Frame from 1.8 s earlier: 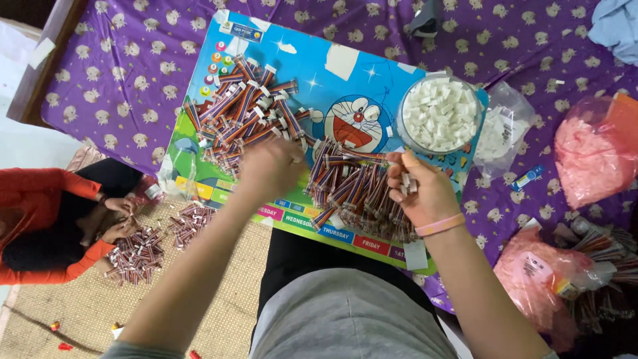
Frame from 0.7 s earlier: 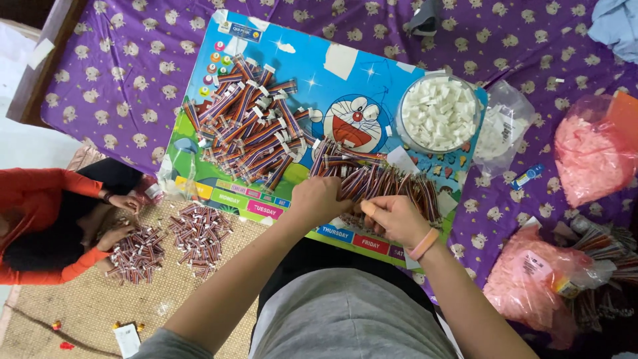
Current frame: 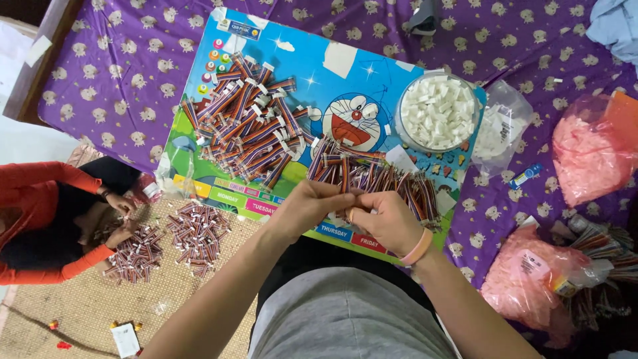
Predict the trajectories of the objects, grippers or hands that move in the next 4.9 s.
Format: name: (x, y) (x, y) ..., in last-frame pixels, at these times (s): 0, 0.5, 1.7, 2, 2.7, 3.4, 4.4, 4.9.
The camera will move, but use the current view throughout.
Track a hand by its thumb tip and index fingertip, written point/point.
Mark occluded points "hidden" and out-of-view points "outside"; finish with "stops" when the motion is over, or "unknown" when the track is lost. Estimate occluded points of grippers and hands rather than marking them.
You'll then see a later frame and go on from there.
multicolored ribbon cable: (346, 179) (346, 206) (346, 206) (342, 202) (342, 204) (342, 202) (337, 198) (334, 200)
left hand: (361, 196)/(345, 215) (364, 198)/(364, 210) (350, 213)/(358, 217) (347, 204)/(354, 207) (344, 216)/(352, 222) (339, 207)/(344, 212) (336, 203)/(339, 211) (335, 205)/(335, 216)
right hand: (346, 213)/(345, 221) (371, 174)/(363, 178) (361, 192)/(353, 176) (361, 199)/(352, 188) (356, 201)/(347, 195) (366, 200)/(355, 192) (359, 199)/(350, 190) (343, 198)/(343, 191)

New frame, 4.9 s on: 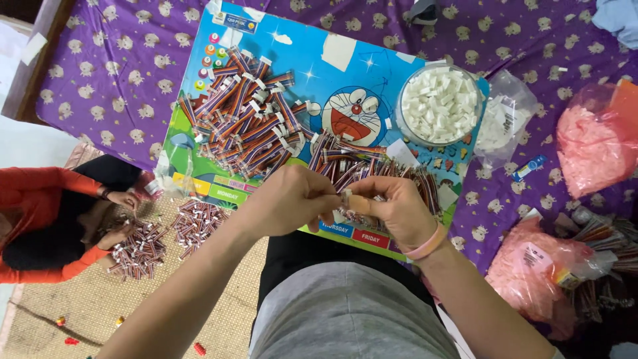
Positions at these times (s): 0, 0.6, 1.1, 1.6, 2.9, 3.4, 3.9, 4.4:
multicolored ribbon cable: (335, 199) (326, 199) (334, 196) (330, 193) (325, 190) (322, 187) (288, 144) hidden
small white plastic connector: (346, 198) (349, 189) (351, 191) (346, 195) (344, 194) (338, 187) (301, 140) hidden
left hand: (337, 206)/(337, 216) (338, 184)/(340, 202) (336, 188)/(338, 200) (341, 190)/(331, 211) (334, 196)/(325, 202) (329, 193)/(326, 197) (298, 150)/(299, 135) (359, 159)/(355, 170)
right hand: (344, 198)/(344, 190) (353, 194)/(346, 183) (356, 195)/(349, 182) (341, 200)/(343, 190) (343, 195)/(342, 188) (337, 190)/(335, 184) (376, 152)/(380, 150) (369, 170)/(356, 177)

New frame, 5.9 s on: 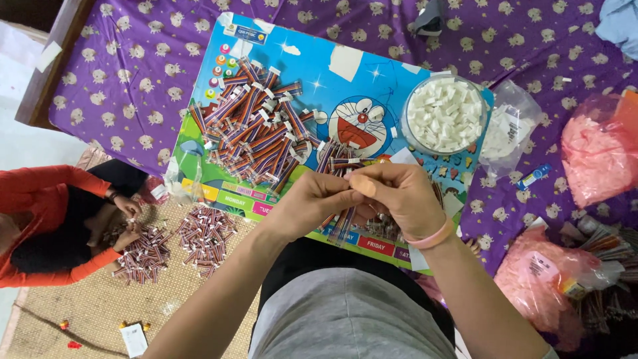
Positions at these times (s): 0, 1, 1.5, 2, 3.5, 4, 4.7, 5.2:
multicolored ribbon cable: (346, 212) (351, 204) (350, 208) (348, 209) (340, 195) (340, 191) hidden hidden
small white plastic connector: (350, 176) (362, 202) (361, 206) (359, 206) (353, 197) (351, 195) hidden hidden
handful of white plastic connectors: hidden hidden hidden hidden hidden hidden (405, 203) (361, 232)
left hand: (369, 193)/(364, 209) (355, 212)/(363, 215) (349, 212)/(352, 220) (346, 214)/(351, 219) (342, 201)/(335, 219) (346, 195)/(335, 200) (344, 211)/(331, 212) (347, 216)/(338, 220)
right hand: (354, 180)/(347, 175) (367, 202)/(353, 188) (370, 205)/(360, 197) (368, 209)/(359, 199) (353, 202)/(352, 196) (352, 196)/(349, 190) (394, 173)/(381, 180) (342, 207)/(338, 218)

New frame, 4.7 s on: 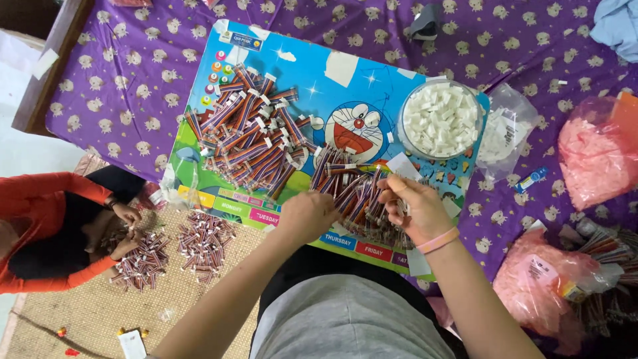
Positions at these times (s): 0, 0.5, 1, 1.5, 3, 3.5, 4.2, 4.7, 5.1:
multicolored ribbon cable: hidden (328, 219) (341, 204) (334, 211) (347, 201) (340, 221) stops
small white plastic connector: hidden hidden hidden hidden (360, 201) (348, 213) (349, 216) (355, 218) (354, 217)
handful of white plastic connectors: (403, 206) (358, 236) hidden hidden hidden hidden hidden hidden hidden
left hand: (341, 215)/(329, 215) (344, 220)/(335, 224) (349, 210)/(349, 220) (334, 187)/(349, 189) (345, 204)/(353, 209) (343, 225)/(351, 228) (342, 227)/(350, 230) (340, 228)/(343, 234) (340, 226)/(342, 233)
right hand: (391, 176)/(379, 184) (339, 211)/(335, 222) (346, 235)/(344, 242) (348, 237)/(335, 235) (363, 204)/(350, 180) (352, 218)/(344, 211) (359, 216)/(352, 206) stops

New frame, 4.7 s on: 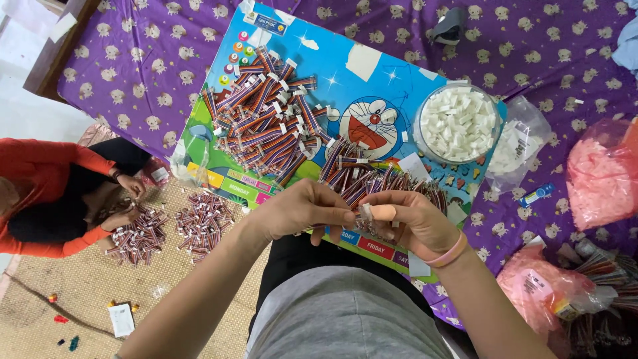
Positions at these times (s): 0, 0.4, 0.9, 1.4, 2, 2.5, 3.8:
left hand: (352, 219)/(355, 225) (353, 217)/(354, 224) (354, 222)/(354, 227) (354, 217)/(354, 225) (355, 212)/(350, 223) (351, 212)/(355, 225) (348, 211)/(340, 222)
right hand: (374, 213)/(364, 205) (374, 213)/(364, 201) (372, 218)/(363, 205) (370, 219)/(366, 209) (360, 210)/(360, 201) (356, 207)/(356, 198) (356, 213)/(354, 206)

